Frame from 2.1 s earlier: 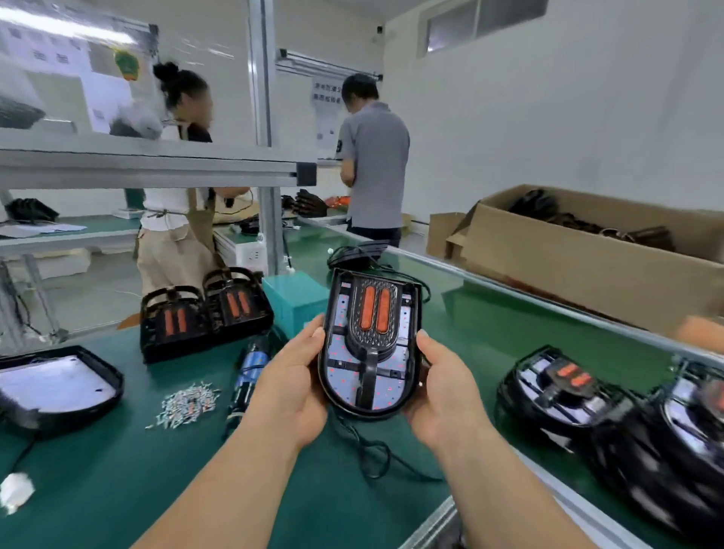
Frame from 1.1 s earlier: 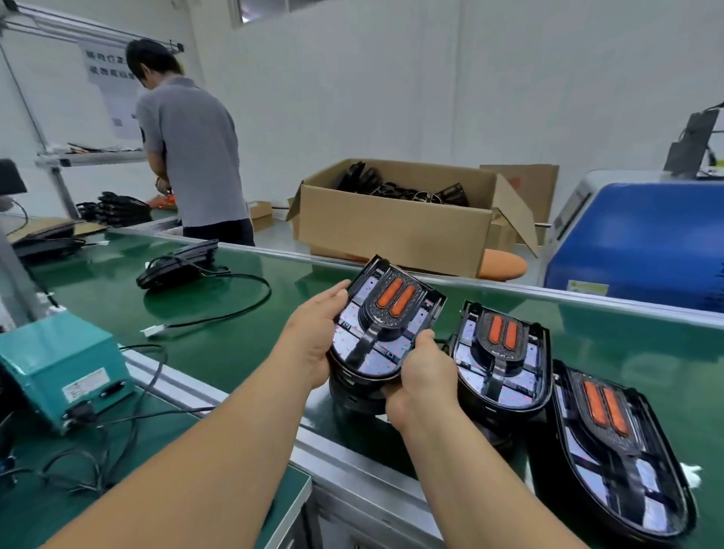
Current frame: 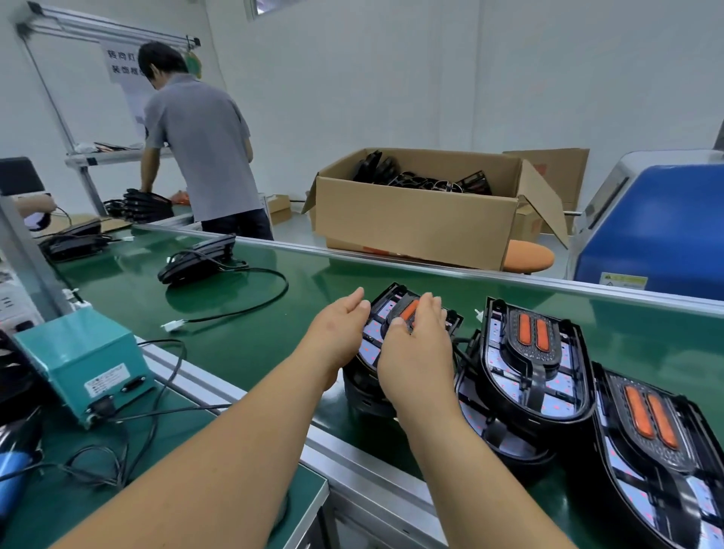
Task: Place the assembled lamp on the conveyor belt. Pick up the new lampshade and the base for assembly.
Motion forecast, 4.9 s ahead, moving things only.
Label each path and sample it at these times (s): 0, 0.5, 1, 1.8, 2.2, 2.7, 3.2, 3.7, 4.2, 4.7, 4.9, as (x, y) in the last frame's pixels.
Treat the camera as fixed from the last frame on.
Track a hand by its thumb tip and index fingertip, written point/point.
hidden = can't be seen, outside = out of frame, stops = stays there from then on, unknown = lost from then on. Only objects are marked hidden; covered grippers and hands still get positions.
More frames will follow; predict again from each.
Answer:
assembled black lamp with orange reflectors: (396, 332) (376, 341) hidden hidden hidden hidden hidden hidden hidden hidden hidden
left hand: (363, 304)/(360, 289) (92, 361)/(109, 350) outside outside outside unknown
right hand: (401, 318)/(427, 288) (138, 356)/(161, 305) outside outside outside outside outside outside outside outside outside

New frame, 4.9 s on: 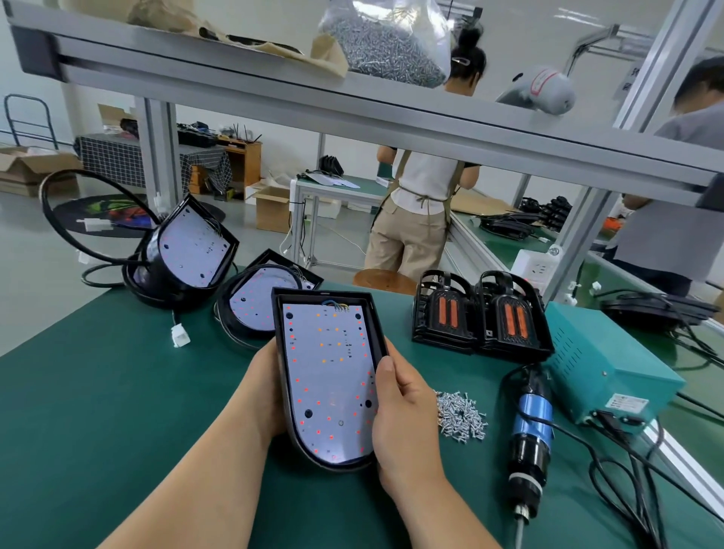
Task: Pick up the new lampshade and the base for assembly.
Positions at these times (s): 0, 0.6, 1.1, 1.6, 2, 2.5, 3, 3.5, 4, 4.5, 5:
black lamp base with white LED board: (329, 378) (377, 353) (362, 353) (343, 383) (352, 391) (358, 394) (362, 394) (364, 390) (365, 391) stops
black lampshade frame with orange reflectors: (446, 307) (446, 307) (446, 307) (446, 307) (446, 307) (446, 307) (446, 307) (446, 307) (443, 302) (441, 278) (387, 335)
left hand: (309, 331)/(323, 355) (333, 314)/(333, 289) (334, 314)/(343, 296) (327, 314)/(351, 332) (338, 334)/(347, 342) (347, 333)/(349, 327) (348, 333)/(352, 326) (342, 370)/(346, 353) (352, 350)/(351, 348) (342, 307)/(353, 345) (318, 306)/(345, 352)
right hand: (379, 359)/(362, 333) (371, 385)/(373, 378) (375, 372)/(357, 362) (391, 361)/(384, 331) (379, 343)/(388, 329) (362, 307)/(364, 325) (364, 316)/(369, 320) (400, 304)/(408, 339) (425, 311)/(452, 322) (421, 296)/(440, 300) (431, 341)/(393, 294)

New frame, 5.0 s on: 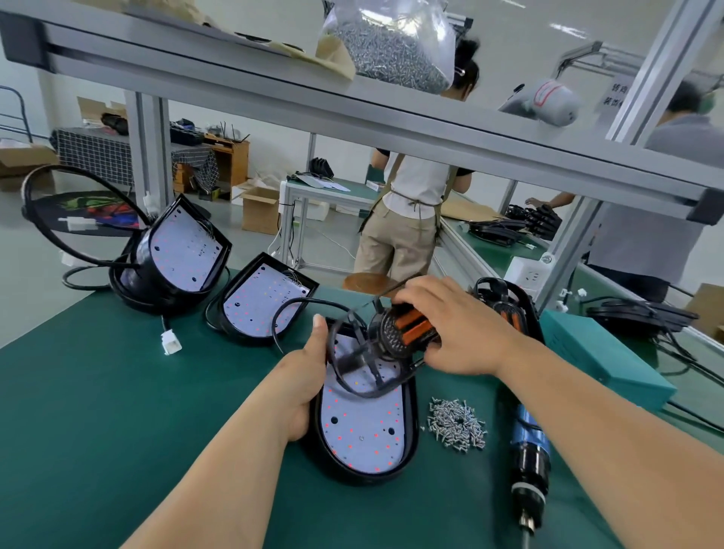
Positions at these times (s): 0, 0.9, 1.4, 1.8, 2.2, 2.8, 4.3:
black lamp base with white LED board: (364, 405) (359, 400) (359, 400) (365, 394) (360, 395) (358, 394) (371, 384)
black lampshade frame with orange reflectors: (387, 342) (363, 377) (361, 379) (365, 383) (363, 386) (361, 385) (372, 379)
left hand: (318, 312)/(344, 360) (341, 322)/(360, 337) (319, 309)/(331, 294) (320, 312)/(344, 308) (325, 320)/(344, 312) (328, 317)/(341, 310) (272, 338)/(277, 345)
right hand: (431, 349)/(393, 301) (404, 343)/(368, 356) (399, 356)/(395, 328) (400, 360)/(393, 336) (395, 364)/(394, 337) (398, 362)/(372, 378) (380, 364)/(384, 368)

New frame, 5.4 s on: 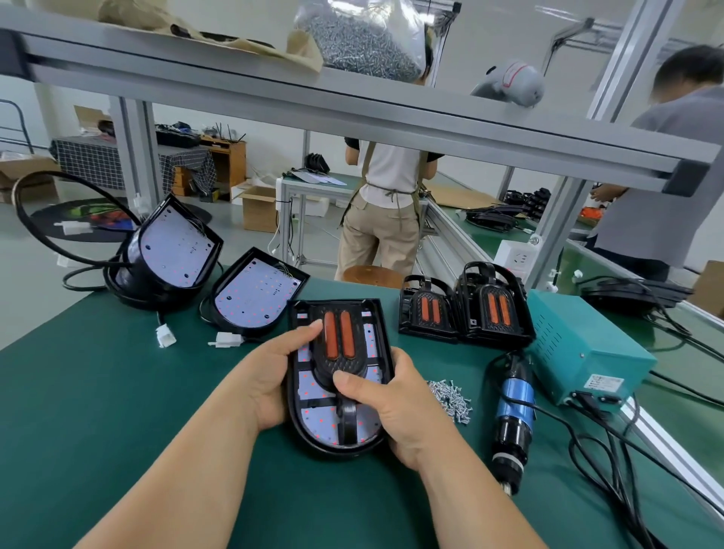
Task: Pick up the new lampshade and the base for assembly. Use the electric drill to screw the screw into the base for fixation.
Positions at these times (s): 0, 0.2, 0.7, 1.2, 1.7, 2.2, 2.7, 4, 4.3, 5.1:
black lamp base with white LED board: (338, 377) (323, 380) (327, 386) (338, 400) (363, 441) stops
black lampshade frame with orange reflectors: (340, 371) (325, 375) (330, 379) (342, 394) (369, 436) (389, 420) stops
blue and black electric drill: (515, 413) (515, 413) (515, 413) (515, 413) (516, 416) (526, 415) (593, 359) (655, 398) (657, 412) (650, 415)
left hand: (326, 330)/(347, 345) (319, 340)/(327, 338) (319, 346)/(324, 342) (333, 365)/(330, 336) (356, 352)/(363, 376) (309, 313)/(300, 349) (318, 306)/(328, 314) (463, 387)/(462, 395) (468, 398)/(472, 404) (471, 407)/(475, 398)
right hand: (330, 387)/(359, 354) (319, 412)/(342, 360) (323, 416)/(343, 368) (355, 359)/(391, 406) (497, 398)/(542, 442) (495, 416)/(516, 428) (567, 372)/(548, 366) (625, 350)/(656, 346) (670, 366)/(646, 373) (661, 364)/(634, 378)

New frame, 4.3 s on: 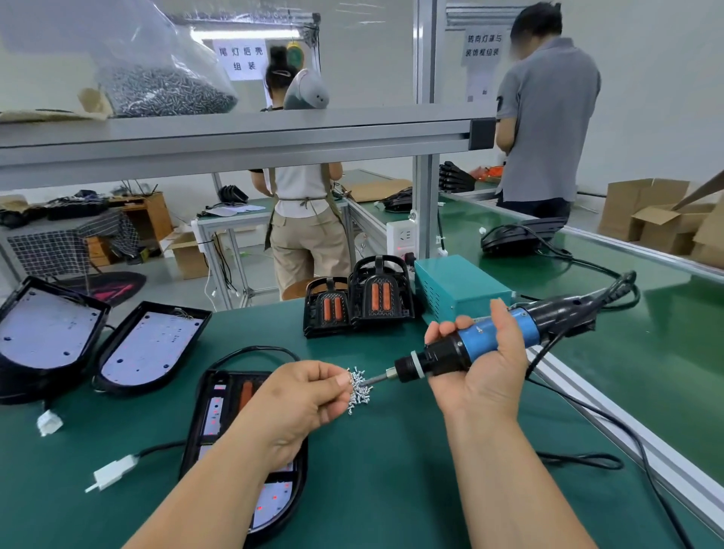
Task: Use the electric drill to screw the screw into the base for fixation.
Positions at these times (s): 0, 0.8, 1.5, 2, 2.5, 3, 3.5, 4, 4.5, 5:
blue and black electric drill: (486, 337) (484, 341) (462, 320) (466, 333) (463, 331) (427, 327) (353, 299) (346, 302) (334, 302) (320, 303)
small silver screw: (354, 384) (350, 388) (342, 391) (341, 385) (336, 387) (311, 388) (287, 393) (286, 388) (277, 393) (270, 392)
left hand: (348, 379)/(350, 384) (350, 387)/(351, 378) (342, 387)/(345, 380) (339, 379)/(342, 378) (322, 361)/(329, 345) (265, 420)/(218, 378) (267, 418)/(232, 381) (267, 422)/(241, 387) stops
right hand: (484, 296)/(479, 307) (482, 296)/(471, 315) (470, 285)/(452, 278) (458, 295)/(469, 296) (452, 294)/(464, 294) (425, 281)/(434, 288) (342, 270)/(355, 278) (331, 269)/(348, 278) (321, 270)/(335, 276) (302, 276)/(316, 277)

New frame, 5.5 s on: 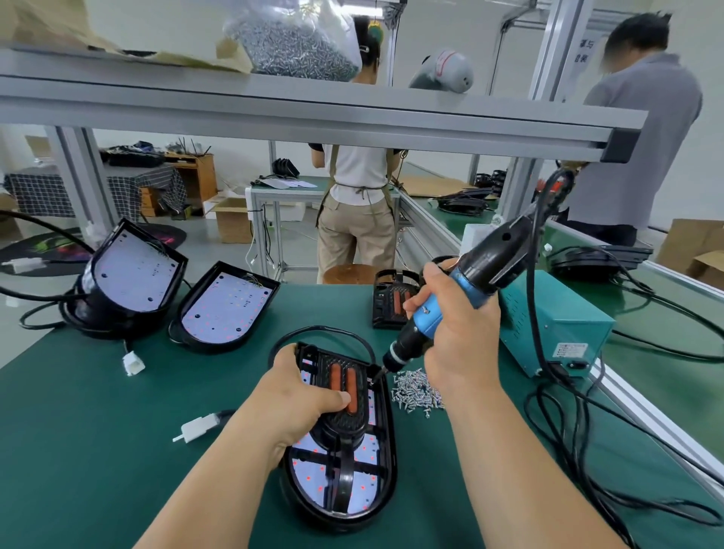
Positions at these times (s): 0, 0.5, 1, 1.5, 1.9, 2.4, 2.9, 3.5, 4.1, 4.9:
blue and black electric drill: (450, 301) (455, 302) (452, 303) (452, 302) (457, 307) (471, 309) (476, 303) (423, 303) (505, 289) (500, 274)
small silver screw: (372, 383) (373, 383) (372, 383) (372, 384) (372, 384) (372, 381) hidden hidden (361, 321) (326, 322)
left hand: (348, 405)/(322, 363) (346, 406)/(322, 364) (351, 406)/(323, 363) (351, 405)/(327, 365) (348, 405)/(326, 365) (352, 401)/(322, 362) (413, 340)/(424, 332) (412, 334)/(421, 351) (314, 318)/(328, 333) (326, 317)/(315, 345)
right hand: (423, 270)/(436, 276) (432, 271)/(451, 280) (429, 271)/(446, 276) (426, 273)/(442, 277) (432, 275)/(452, 282) (451, 276)/(466, 284) (490, 257)/(468, 278) (431, 264)/(410, 273) (537, 237)/(512, 259) (539, 219)/(501, 236)

